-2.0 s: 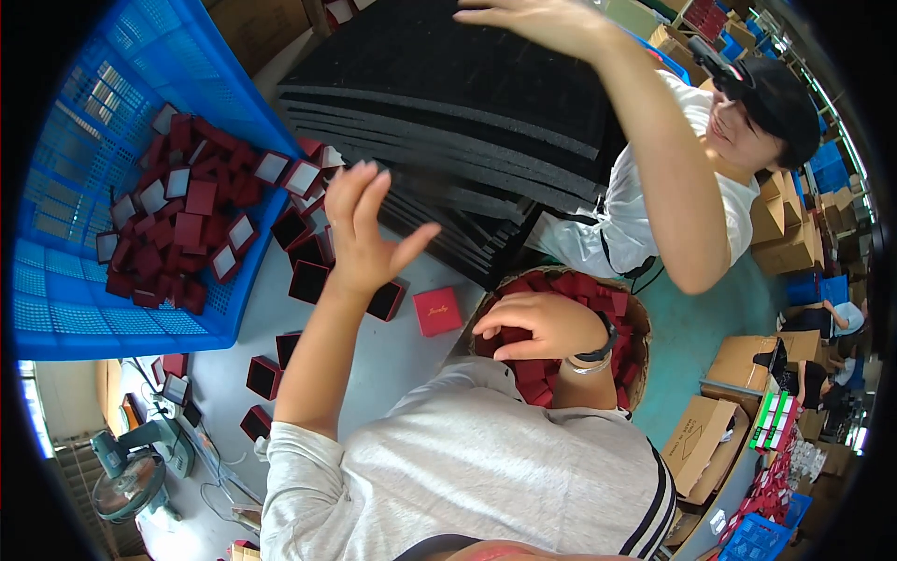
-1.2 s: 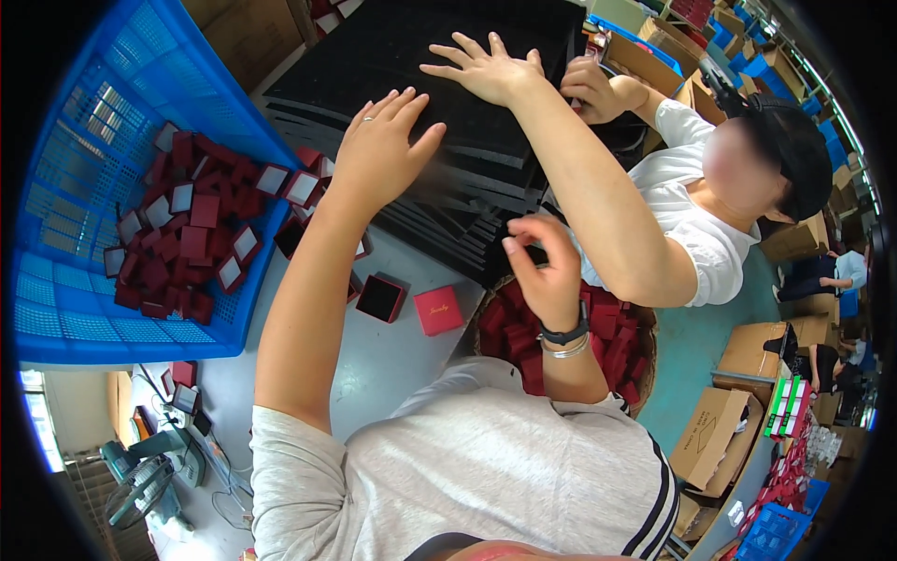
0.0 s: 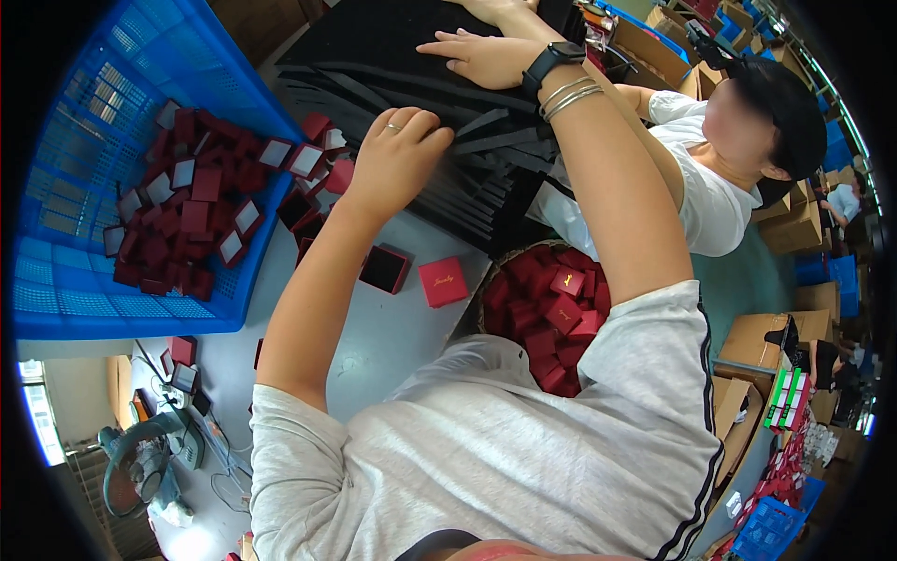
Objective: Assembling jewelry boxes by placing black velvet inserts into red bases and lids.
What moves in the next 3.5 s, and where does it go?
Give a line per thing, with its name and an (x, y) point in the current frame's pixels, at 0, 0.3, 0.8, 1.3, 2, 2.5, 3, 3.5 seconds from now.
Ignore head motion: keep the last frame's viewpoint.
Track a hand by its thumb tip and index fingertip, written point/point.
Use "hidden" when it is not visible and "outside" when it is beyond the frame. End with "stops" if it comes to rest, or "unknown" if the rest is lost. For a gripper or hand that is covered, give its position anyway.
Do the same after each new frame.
bundle of black foam strips: (413, 119) (432, 142) (414, 124) (397, 151) (308, 163) (242, 116) (259, 109) (247, 116)
left hand: (434, 146)/(445, 129) (460, 184)/(448, 174) (456, 161)/(462, 125) (431, 187)/(443, 164) (336, 231)/(340, 219) (221, 145)/(218, 134) (226, 162)/(219, 146) (227, 168)/(216, 130)
right hand: (447, 63)/(416, 47) (452, 62)/(426, 46) (436, 61)/(422, 39) (430, 58)/(420, 39) (433, 60)/(423, 40) (440, 75)/(427, 51) (333, 85)/(330, 60) (328, 92)/(318, 89)

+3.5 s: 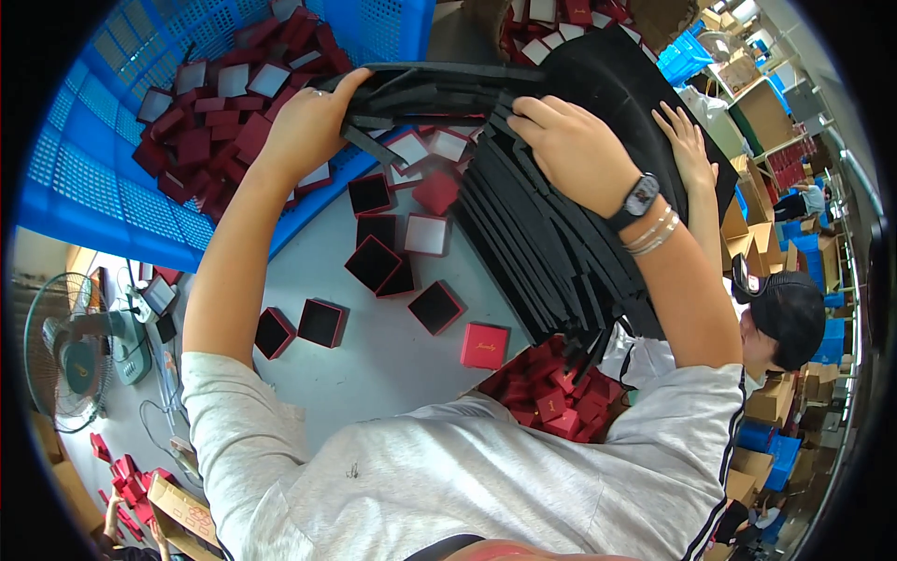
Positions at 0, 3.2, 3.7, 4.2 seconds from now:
bundle of black foam strips: (421, 91) hidden hidden (234, 40)
right hand: (531, 143)/(521, 129) (478, 172)/(454, 128) (493, 173)/(466, 125) (514, 175)/(477, 124)

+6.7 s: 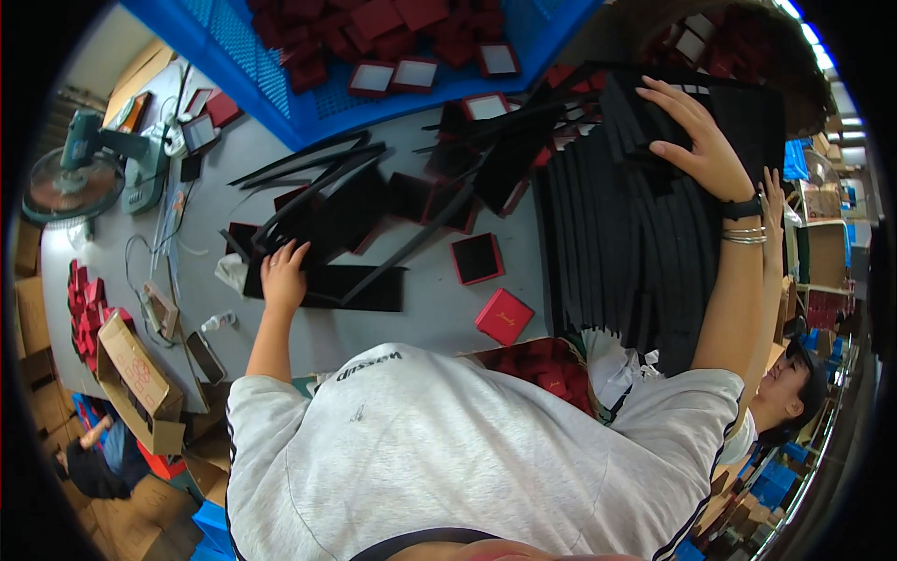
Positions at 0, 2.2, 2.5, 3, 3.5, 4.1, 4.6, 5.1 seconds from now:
bundle of black foam strips: (329, 217) (247, 200) stops
black velvet square insert: hidden (654, 86) (659, 94) (514, 170) (396, 347) (322, 304) (393, 166) (386, 139)
black velvet square insert: hidden hidden hidden (394, 128) (359, 332) (288, 266) stops
red box base: hidden hidden hidden hidden hidden (424, 71) (424, 71) (394, 79)
left hand: (298, 273)/(300, 245) (671, 99)/(625, 66) (652, 103)/(606, 57) (415, 150)/(385, 119) (365, 341)/(347, 318) (318, 325)/(309, 297) (332, 320)/(331, 297) (333, 328)/(332, 306)
right hand: (650, 144)/(641, 88) (675, 111)/(675, 61) (690, 118)/(687, 74) (716, 177)/(715, 101) (393, 360)/(398, 336) (316, 309)/(324, 278) (397, 161)/(414, 121) (386, 119)/(386, 105)

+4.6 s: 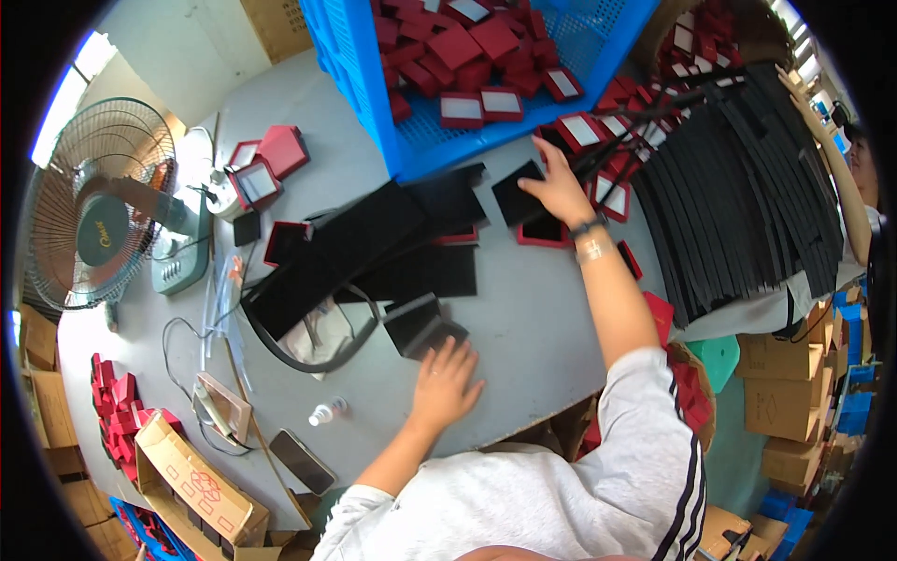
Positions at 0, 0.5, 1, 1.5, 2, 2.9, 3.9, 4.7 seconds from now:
black velvet square insert: (519, 194) (506, 167) hidden hidden hidden hidden hidden hidden
black velvet square insert: (437, 337) (447, 344) (495, 424) (491, 375) (492, 382) (510, 383) hidden hidden
black velvet square insert: (413, 316) (447, 326) (447, 326) (447, 326) (447, 326) (447, 326) (464, 359) (459, 365)
red box base: (500, 104) (496, 105) (497, 372) (491, 371) (490, 378) (508, 382) hidden hidden
left hand: (479, 382)/(473, 355) (487, 389)/(481, 364) (506, 417)/(478, 370) (500, 396)/(465, 341) (490, 401)/(468, 341) (475, 403)/(457, 343) (467, 379)/(448, 348) (461, 385)/(438, 358)
right hand: (524, 187)/(532, 145) (503, 144)/(498, 131) (518, 422)/(499, 410) (493, 349)/(501, 322) (499, 405)/(497, 385) (511, 410)/(507, 401) (456, 35)/(479, 14) (391, 24)/(400, 6)

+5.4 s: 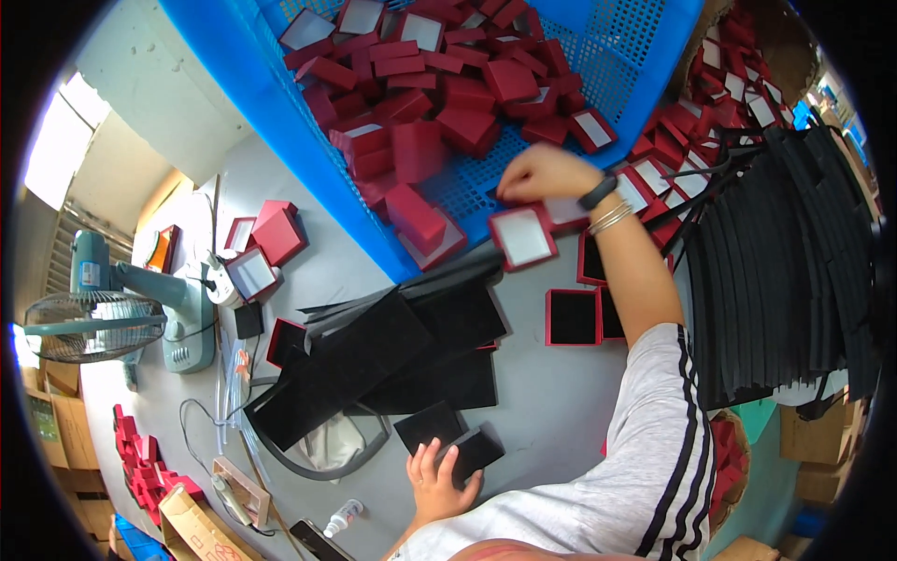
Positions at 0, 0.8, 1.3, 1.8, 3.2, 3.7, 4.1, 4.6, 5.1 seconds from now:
black velvet square insert: (475, 454) (477, 452) (479, 454) (472, 453) (444, 489) (445, 539) (461, 550) (466, 551) (468, 548)
red box base: hidden hidden (496, 404) (496, 404) (496, 404) (491, 419) (483, 526) (453, 528) (469, 530)
red box base: (523, 236) (534, 259) (534, 259) (545, 321) (581, 446) stops
red box half: hidden hidden hidden (509, 235) (582, 379) (573, 377) stops
left hand: (476, 474)/(452, 450) (482, 479)/(462, 457) (476, 481)/(450, 461) (475, 478)/(449, 455) (447, 477)/(437, 471) (432, 523)/(436, 526) (450, 534)/(434, 512) (458, 552)/(421, 516) (468, 543)/(452, 519)
right hand: (509, 194)/(499, 187) (474, 200)/(456, 181) (433, 79)/(444, 53) (516, 227)/(492, 225) (598, 378)/(602, 362) (516, 474)/(516, 450) (490, 544)/(485, 516) (473, 530)/(487, 513) (491, 524)/(488, 515)

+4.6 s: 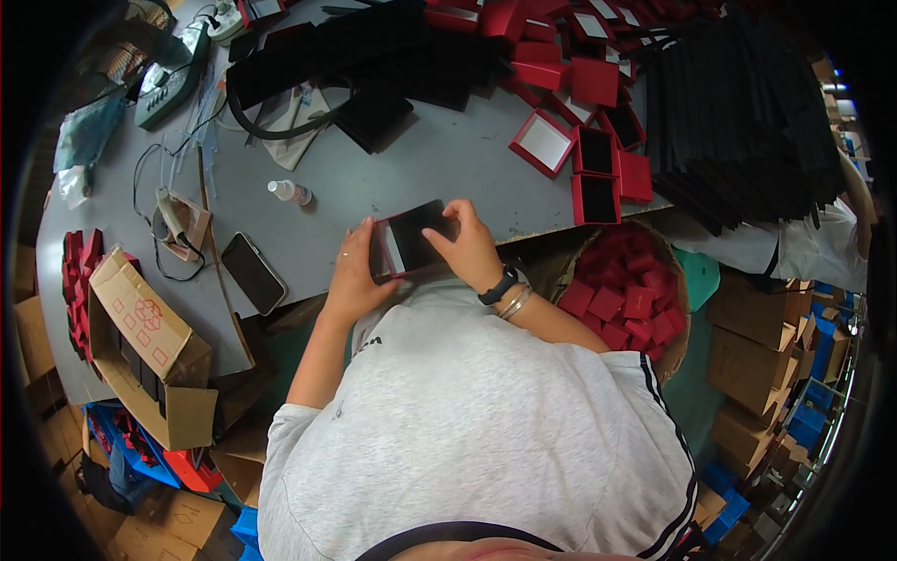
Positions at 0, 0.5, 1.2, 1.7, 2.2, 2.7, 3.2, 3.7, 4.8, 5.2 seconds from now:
black velvet square insert: (421, 233) (422, 234) (433, 226) (635, 161) (622, 150) stops
black velvet square insert: (373, 118) (373, 118) (373, 118) (376, 108) (402, 210) (442, 182) (424, 207) (430, 211) (458, 189) (642, 150)
red box base: (401, 247) (420, 238) (431, 228) (634, 163) (622, 152) stops
red box base: (542, 142) (542, 142) (542, 142) (542, 142) (458, 173) (422, 200) (425, 213) (429, 212) (459, 189) (644, 151)
left hand: (403, 286)/(370, 217) (416, 271)/(404, 220) (409, 263)/(407, 211) (381, 133)/(345, 90) (409, 247)/(376, 181) (426, 234)/(394, 158) (440, 232)/(397, 182) (436, 239)/(417, 201) (432, 228)/(435, 198) (379, 140)/(343, 104)
right hand: (427, 233)/(443, 214) (445, 231)/(445, 208) (459, 258)/(452, 251) (618, 187)/(621, 177) (467, 201)/(461, 191) (453, 190)/(472, 166) (447, 206)/(452, 193) (457, 247)/(451, 218) (473, 225)/(453, 218) (620, 161)/(633, 141)

